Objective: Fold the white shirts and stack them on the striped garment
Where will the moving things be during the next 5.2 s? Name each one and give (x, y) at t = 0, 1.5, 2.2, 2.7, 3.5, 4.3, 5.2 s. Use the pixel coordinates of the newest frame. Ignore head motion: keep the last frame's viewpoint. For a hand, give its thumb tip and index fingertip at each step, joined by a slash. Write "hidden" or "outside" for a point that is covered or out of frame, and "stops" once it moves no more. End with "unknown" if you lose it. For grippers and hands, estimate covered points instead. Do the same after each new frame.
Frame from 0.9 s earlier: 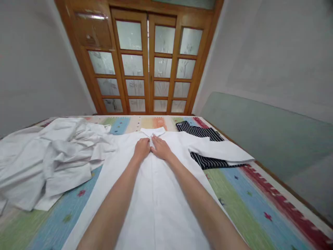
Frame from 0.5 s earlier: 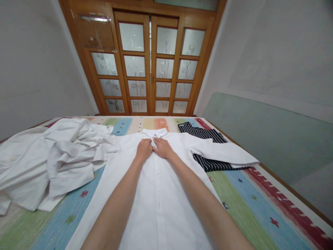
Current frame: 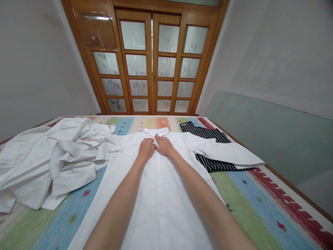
left hand: (150, 144)/(154, 142) (151, 145)/(142, 139) (158, 152)/(159, 144) (158, 153)/(160, 145) (159, 144)/(154, 136) stops
right hand: (154, 144)/(154, 138) (158, 142)/(164, 134) (160, 142)/(160, 136) (160, 141)/(157, 135) (159, 140)/(162, 133) stops

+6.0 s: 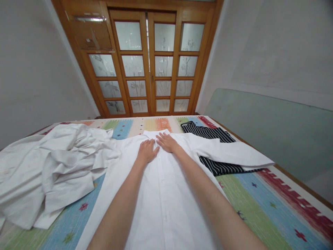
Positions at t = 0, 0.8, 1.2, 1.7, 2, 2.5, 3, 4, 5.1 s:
left hand: (157, 147)/(155, 143) (153, 147)/(150, 141) (154, 150)/(151, 142) (157, 166)/(156, 155) (154, 189)/(154, 170) outside/(157, 209) outside (140, 178)/(136, 164) (152, 188)/(151, 172)
right hand: (157, 141)/(156, 136) (159, 152)/(161, 143) (159, 163)/(160, 150) (158, 165)/(160, 150) (160, 174)/(159, 156) (176, 246)/(160, 203) outside (175, 175)/(182, 160) (170, 180)/(171, 164)

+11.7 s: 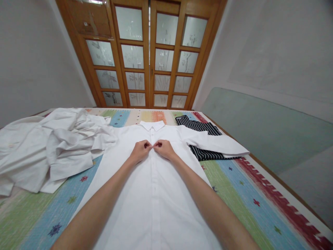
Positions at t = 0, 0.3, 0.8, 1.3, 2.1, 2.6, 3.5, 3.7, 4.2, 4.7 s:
left hand: (152, 147)/(151, 149) (152, 147)/(151, 149) (151, 147)/(150, 147) (150, 148)/(153, 147) (149, 146)/(152, 146) (148, 147)/(151, 147) (147, 156)/(151, 155) (145, 158)/(151, 157) (153, 166)/(154, 167) (153, 166)/(154, 167)
right hand: (155, 148)/(153, 148) (154, 148)/(153, 148) (154, 147)/(153, 148) (154, 147)/(154, 148) (155, 147)/(153, 147) (152, 150)/(151, 148) (153, 165)/(150, 165) (150, 168)/(154, 164) (160, 160)/(158, 158) (160, 163)/(155, 161)

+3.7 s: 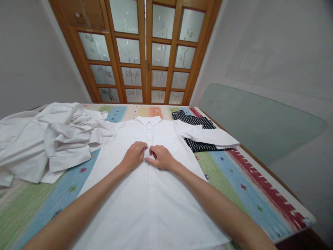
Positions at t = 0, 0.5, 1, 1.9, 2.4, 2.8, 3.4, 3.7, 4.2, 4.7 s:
left hand: (142, 151)/(148, 150) (150, 158)/(151, 159) (149, 158)/(150, 159) (152, 157)/(149, 157) (155, 157)/(150, 159) (152, 157)/(149, 160) (151, 157)/(148, 160) (151, 158)/(148, 160) (149, 157)/(149, 157) (147, 159)/(149, 160)
right hand: (147, 159)/(150, 156) (157, 152)/(155, 150) (156, 155)/(152, 153) (154, 157)/(150, 155) (151, 158)/(150, 155) (153, 158)/(150, 156) (151, 159)/(151, 156) (151, 159)/(150, 157) (152, 159)/(152, 157) (153, 157)/(153, 158)

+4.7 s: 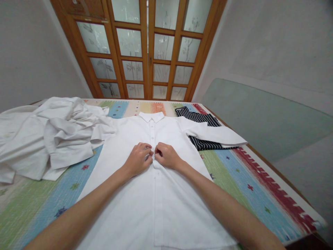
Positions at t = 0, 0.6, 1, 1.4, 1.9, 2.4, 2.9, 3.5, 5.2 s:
white button-up shirt: (156, 167) (155, 169) (154, 171) (155, 174) (155, 176) (156, 175) (156, 174) stops
left hand: (150, 156)/(152, 158) (146, 155)/(152, 151) (147, 167)/(149, 155) (148, 181)/(155, 172) (153, 183)/(157, 182) (151, 183)/(155, 184) (156, 183)/(154, 183) (158, 183)/(152, 189) unknown
right hand: (157, 154)/(156, 156) (153, 155)/(151, 153) (156, 196)/(151, 172) outside/(156, 226) outside/(159, 249) (159, 175)/(163, 183) (155, 181)/(160, 183) (159, 182)/(159, 182) (162, 181)/(155, 183)

